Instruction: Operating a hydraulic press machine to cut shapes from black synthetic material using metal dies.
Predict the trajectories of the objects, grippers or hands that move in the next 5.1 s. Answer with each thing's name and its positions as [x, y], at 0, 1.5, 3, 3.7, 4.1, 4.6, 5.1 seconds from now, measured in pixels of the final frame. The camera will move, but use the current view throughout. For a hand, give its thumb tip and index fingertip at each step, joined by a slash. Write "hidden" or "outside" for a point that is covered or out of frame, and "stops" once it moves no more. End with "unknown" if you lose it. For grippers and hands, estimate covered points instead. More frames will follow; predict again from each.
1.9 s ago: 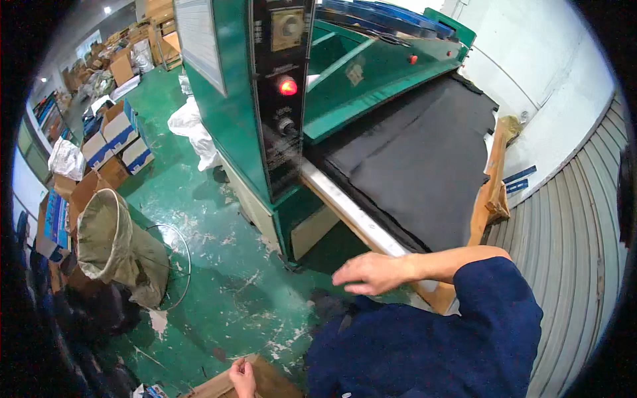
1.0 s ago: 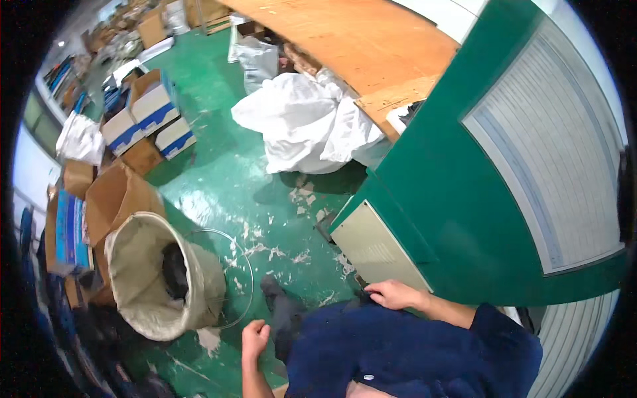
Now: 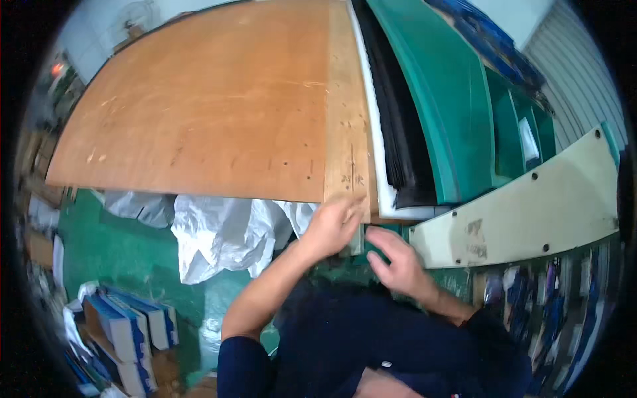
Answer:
stack of black synthetic sheets: [398, 119] [392, 93] [390, 111] [393, 120] [504, 132] stops
left hand: [357, 215]/[358, 196] [394, 160]/[400, 160] [385, 143]/[386, 140] [394, 149]/[403, 144] [369, 137]/[379, 128] [284, 189]/[279, 178] [398, 275]/[395, 273]
right hand: [373, 256]/[371, 235] [407, 185]/[416, 174] [392, 185]/[401, 180] [350, 261]/[355, 254] [410, 336]/[413, 332] [428, 341]/[430, 336] [502, 303]/[502, 299]

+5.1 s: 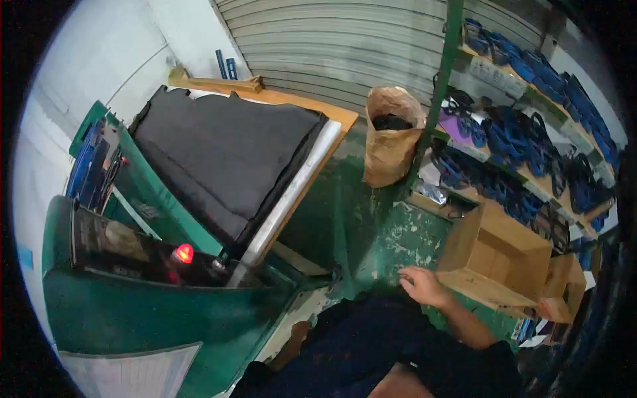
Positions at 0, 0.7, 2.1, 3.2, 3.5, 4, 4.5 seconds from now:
black synthetic leather sheet: [239, 137] [239, 137] [238, 132] [230, 91] [234, 106] [220, 104] [198, 85]
left hand: [312, 325]/[312, 322] [264, 196]/[254, 194] [228, 120]/[223, 125] [200, 89]/[198, 87] [183, 97]/[181, 95] [184, 86]/[181, 82] [193, 60]/[191, 59]
right hand: [402, 281]/[400, 273] [380, 158]/[373, 154] [285, 90]/[280, 93] [223, 51]/[217, 56] [238, 66]/[236, 72] [182, 97]/[176, 96] [196, 62]/[190, 67]

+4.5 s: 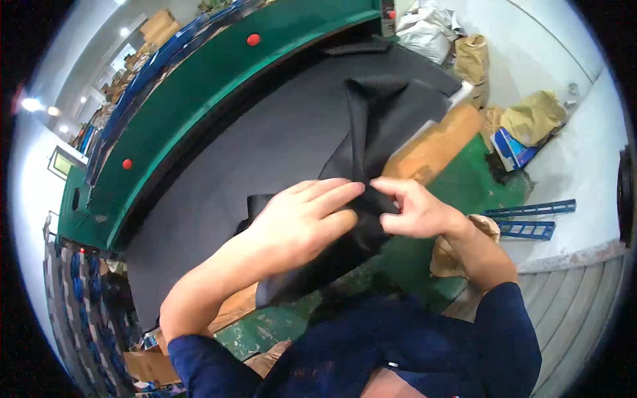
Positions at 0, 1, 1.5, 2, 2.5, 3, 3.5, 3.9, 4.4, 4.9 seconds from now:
black synthetic leather sheet: [358, 209] [532, 256] [465, 200] [400, 230] [280, 296] [265, 327] [269, 329] [271, 327] [214, 274] [240, 260]
left hand: [333, 229]/[343, 219] [446, 301]/[451, 295] [377, 274]/[374, 268] [329, 293]/[324, 289] [195, 348]/[185, 353] [158, 382]/[150, 386] [152, 385]/[151, 390] [147, 366]/[147, 372] [117, 284]/[117, 286] [130, 269]/[128, 274]
right hand: [380, 221]/[358, 201] [600, 172]/[597, 159] [563, 85]/[526, 43] outside [374, 195]/[347, 161] [377, 255]/[368, 251] [398, 225]/[398, 217] [411, 231]/[416, 217] [371, 93]/[375, 95] [263, 170]/[237, 162]

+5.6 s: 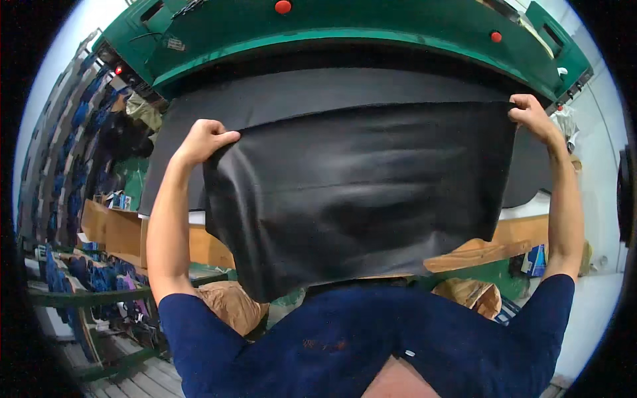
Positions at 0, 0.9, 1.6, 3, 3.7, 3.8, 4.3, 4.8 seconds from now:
black synthetic leather sheet: [363, 194] [356, 195] [346, 204] [335, 189] [350, 185] [349, 188] [353, 150] [410, 119]
left hand: [235, 136]/[222, 142] [234, 149]/[223, 154] [209, 176]/[199, 180] [215, 151]/[208, 154] [225, 154]/[211, 153] [224, 155]/[213, 155] [121, 113]/[117, 110] [31, 165]/[33, 152]
right hand: [510, 116]/[511, 118] [492, 119]/[495, 120] [504, 127]/[518, 123] [495, 150]/[487, 139] [494, 150]/[497, 140] [493, 149]/[495, 140] [538, 128]/[538, 114] [590, 112]/[587, 96]

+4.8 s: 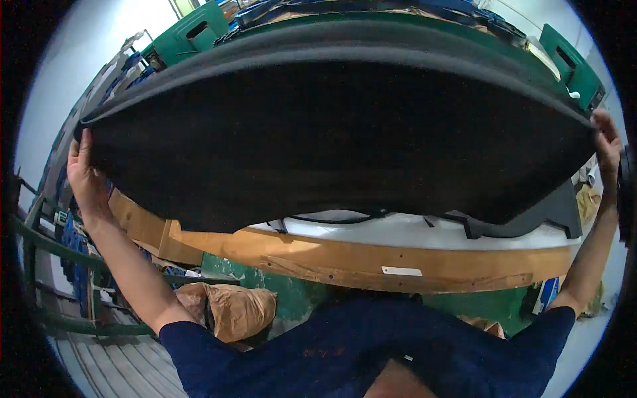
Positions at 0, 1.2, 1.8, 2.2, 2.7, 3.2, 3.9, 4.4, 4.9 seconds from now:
black synthetic leather sheet: [343, 134] [371, 193] [377, 183] [387, 169] [418, 190] [423, 177] [466, 170] [415, 177] [393, 197]
left hand: [87, 134]/[90, 125] [255, 132]/[253, 135] [250, 115]/[247, 116] [376, 65]/[367, 64] [434, 81]/[426, 81] [438, 98]/[436, 67] [360, 141]/[351, 134] [274, 94]/[264, 95] [320, 151]/[308, 149]
right hand: [589, 128]/[586, 111] [494, 148]/[499, 154] [496, 127]/[495, 133] [427, 77]/[433, 93] [430, 102]/[434, 105] [478, 102]/[466, 98] [574, 125]/[563, 112] [510, 74]/[502, 68] [438, 126]/[437, 132]

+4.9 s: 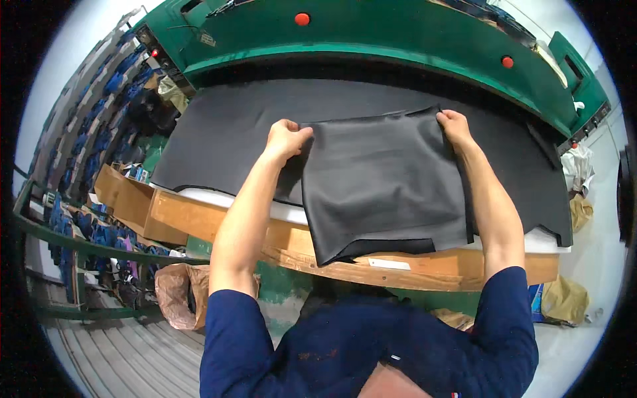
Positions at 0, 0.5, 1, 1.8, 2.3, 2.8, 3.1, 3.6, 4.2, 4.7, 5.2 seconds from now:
black synthetic leather sheet: [383, 184] [384, 184] [330, 138] [302, 163] [292, 164] [294, 162] [297, 161] [290, 163] stops
oval metal cutting die with blue crossbars: hidden hidden hidden hidden hidden hidden [307, 25] [290, 117] stops
left hand: [309, 131]/[296, 129] [319, 151]/[316, 155] [243, 121]/[247, 115] [246, 125]/[246, 131] [239, 125]/[239, 133] [240, 125]/[238, 132] [235, 124]/[238, 122] [228, 139]/[223, 127] [225, 126]/[222, 117] [228, 117]/[230, 116] [228, 116]/[229, 116]
right hand: [436, 115]/[435, 120] [436, 117]/[434, 120] [430, 76]/[425, 81] outside unknown

